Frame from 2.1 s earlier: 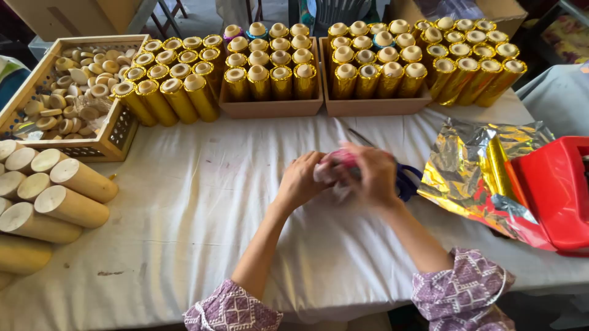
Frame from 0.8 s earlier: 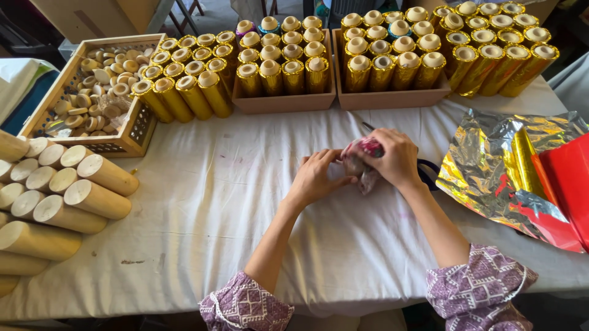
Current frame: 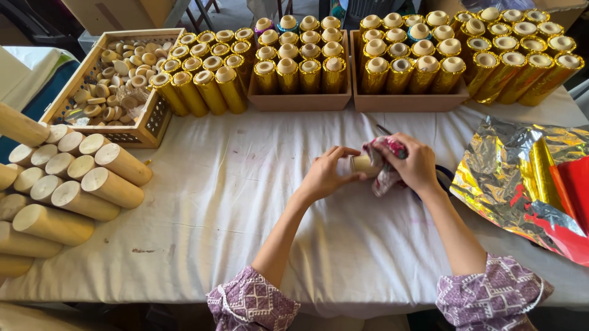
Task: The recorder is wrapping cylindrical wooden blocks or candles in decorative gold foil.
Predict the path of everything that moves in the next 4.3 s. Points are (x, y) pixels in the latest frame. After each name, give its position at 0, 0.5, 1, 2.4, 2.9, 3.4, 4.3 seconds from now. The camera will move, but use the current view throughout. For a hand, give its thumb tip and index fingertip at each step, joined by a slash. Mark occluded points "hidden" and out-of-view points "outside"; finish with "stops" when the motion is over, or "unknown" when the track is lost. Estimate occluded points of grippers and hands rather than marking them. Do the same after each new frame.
pink floral cloth: (385, 161) (351, 172) (384, 157) (358, 163) (386, 155) (360, 170) (401, 149)
left hand: (364, 178)/(357, 155) (346, 181)/(346, 155) (363, 185)/(349, 161) (343, 180)/(346, 150) (365, 184)/(356, 161) (358, 185)/(351, 164) (373, 170)/(362, 135)
right hand: (375, 150)/(386, 143) (341, 186)/(353, 150) (371, 149)/(388, 142) (349, 174)/(362, 142) (375, 145)/(390, 143) (345, 178)/(360, 151) (404, 133)/(402, 133)

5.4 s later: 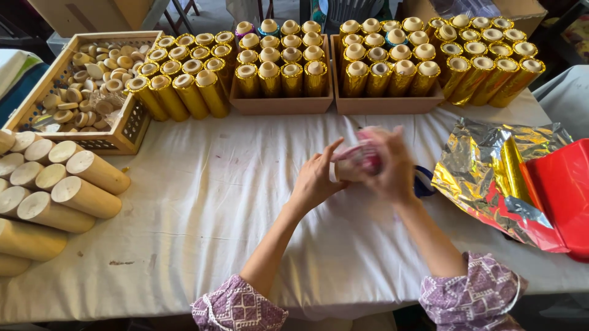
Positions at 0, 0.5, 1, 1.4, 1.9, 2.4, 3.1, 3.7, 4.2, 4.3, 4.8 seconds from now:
plain wooden cylinder: (350, 171) (360, 172) (364, 172) (366, 173) (349, 169) (351, 174) (361, 171) (351, 171) (357, 170) (355, 172) (358, 165)
pink floral cloth: (364, 156) (372, 149) (344, 161) (375, 138) (350, 155) (354, 160) (373, 138) (355, 155) (368, 146) (356, 158) (375, 143)
left hand: (347, 186)/(340, 138) (354, 190)/(345, 154) (344, 183)/(334, 155) (355, 188)/(345, 175) (346, 184)/(333, 157) (349, 188)/(339, 163) (353, 186)/(340, 167) (342, 188)/(336, 153) (350, 181)/(338, 168) (349, 182)/(339, 163) (354, 180)/(345, 153)
right hand: (353, 163)/(365, 140) (357, 150)/(376, 150) (336, 167)/(347, 142) (367, 136)/(382, 142) (346, 156)/(361, 138) (347, 159)/(363, 150) (359, 141)/(380, 143) (346, 167)/(360, 142) (359, 147)/(377, 145) (352, 159)/(366, 145) (367, 140)/(376, 144)

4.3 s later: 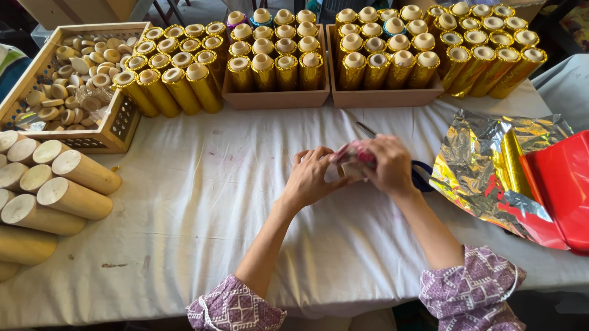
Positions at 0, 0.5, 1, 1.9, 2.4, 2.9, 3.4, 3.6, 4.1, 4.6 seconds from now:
pink floral cloth: (356, 156) (375, 141) (372, 147) (340, 160) (363, 144) (360, 148) (352, 154) (341, 157) (380, 138) (356, 152)
left hand: (349, 181)/(338, 161) (354, 180)/(345, 151) (364, 184)/(353, 158) (346, 181)/(332, 138) (356, 188)/(345, 168) (345, 181)/(339, 148) (345, 183)/(331, 155) (346, 182)/(330, 150) (349, 179)/(334, 161) (341, 182)/(332, 153)
right hand: (352, 158)/(366, 143) (367, 138)/(376, 142) (376, 145)/(370, 128) (334, 166)/(349, 142) (353, 142)/(371, 142) (351, 148)/(363, 137) (345, 153)/(359, 141) (333, 161)/(347, 141) (369, 132)/(388, 141) (348, 154)/(359, 137)

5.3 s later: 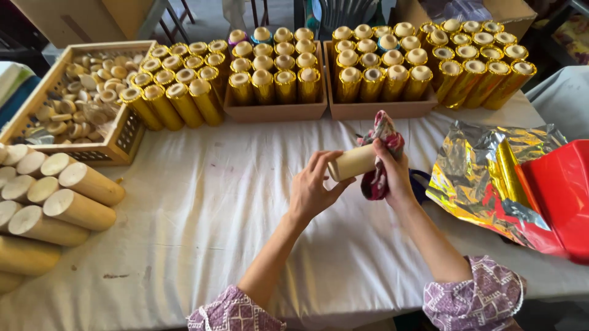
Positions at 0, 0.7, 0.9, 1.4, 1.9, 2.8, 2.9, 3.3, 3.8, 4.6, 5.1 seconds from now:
plain wooden cylinder: (353, 162) (360, 164) (352, 160) (344, 159) (349, 165) (350, 168) (348, 171) (343, 176) (349, 174) (356, 172) (352, 175)
pink floral cloth: (384, 149) (396, 144) (391, 149) (381, 152) (369, 156) (379, 152) (374, 153) (342, 167) (334, 172) (327, 177) (369, 146)
left hand: (354, 178)/(340, 151) (360, 180)/(350, 153) (346, 164)/(333, 153) (336, 160)/(323, 147) (358, 179)/(328, 154) (350, 183)/(340, 159) (349, 185)/(339, 158) (341, 185)/(323, 150) (332, 185)/(316, 141) (333, 188)/(329, 164) (347, 187)/(330, 167)
right hand: (385, 137)/(381, 130) (385, 138)/(392, 139) (377, 147)/(393, 146) (368, 148)/(380, 148) (382, 140)/(356, 142) (372, 149)/(379, 144) (368, 154)/(374, 144) (346, 181)/(350, 151) (328, 188)/(335, 154) (324, 185)/(332, 159) (360, 147)/(372, 146)

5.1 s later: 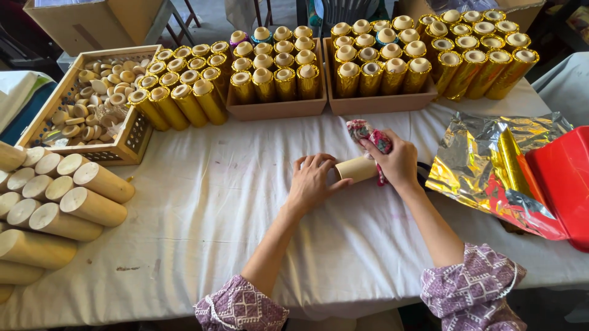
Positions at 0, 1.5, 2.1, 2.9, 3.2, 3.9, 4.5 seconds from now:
plain wooden cylinder: (356, 169) (346, 175) (363, 171) (355, 177) (355, 178) (343, 169) (347, 171)
pink floral cloth: (372, 141) (341, 160) (378, 141) (363, 151) (374, 144) (352, 154) (353, 159)
left hand: (351, 181)/(334, 162) (348, 185)/(338, 159) (350, 189)/(346, 163) (360, 189)/(350, 155) (347, 196)/(347, 164) (348, 183)/(335, 150) (349, 183)/(338, 154)
right hand: (363, 142)/(375, 141) (334, 168)/(348, 145) (366, 142)/(385, 140) (349, 160)/(357, 142) (361, 143)/(373, 148) (343, 160)/(358, 148) (349, 165)/(359, 146)

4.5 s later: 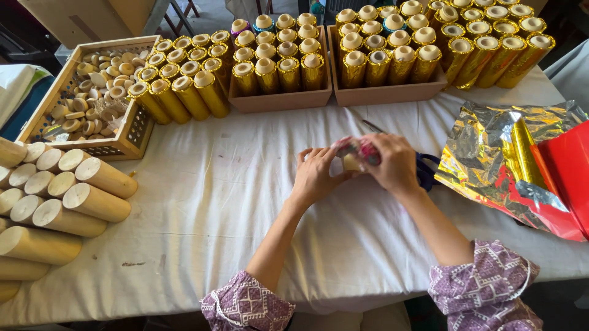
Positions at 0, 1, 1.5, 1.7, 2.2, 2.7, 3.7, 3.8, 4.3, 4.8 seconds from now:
plain wooden cylinder: (352, 163) (354, 160) (355, 159) (358, 160) (351, 163) (357, 162) (354, 166) (353, 169) (371, 153) (366, 146)
pink floral cloth: (359, 151) (342, 160) (368, 145) (371, 142) (356, 152) (371, 144) (359, 149) (349, 155) (395, 129) (395, 130)
left hand: (354, 176)/(342, 145) (348, 178)/(338, 149) (353, 168)/(340, 146) (350, 169)/(337, 153) (346, 175)/(338, 142) (351, 170)/(337, 155) (359, 181)/(347, 156) (354, 180)/(343, 150) (362, 174)/(361, 149) (356, 168)/(357, 141)
right hand: (354, 157)/(365, 137) (336, 170)/(348, 144) (359, 146)/(374, 137) (363, 143)/(378, 135) (349, 158)/(361, 137) (364, 145)/(374, 136) (351, 153)/(364, 140) (342, 162)/(352, 144) (397, 120)/(387, 120) (387, 124)/(388, 127)

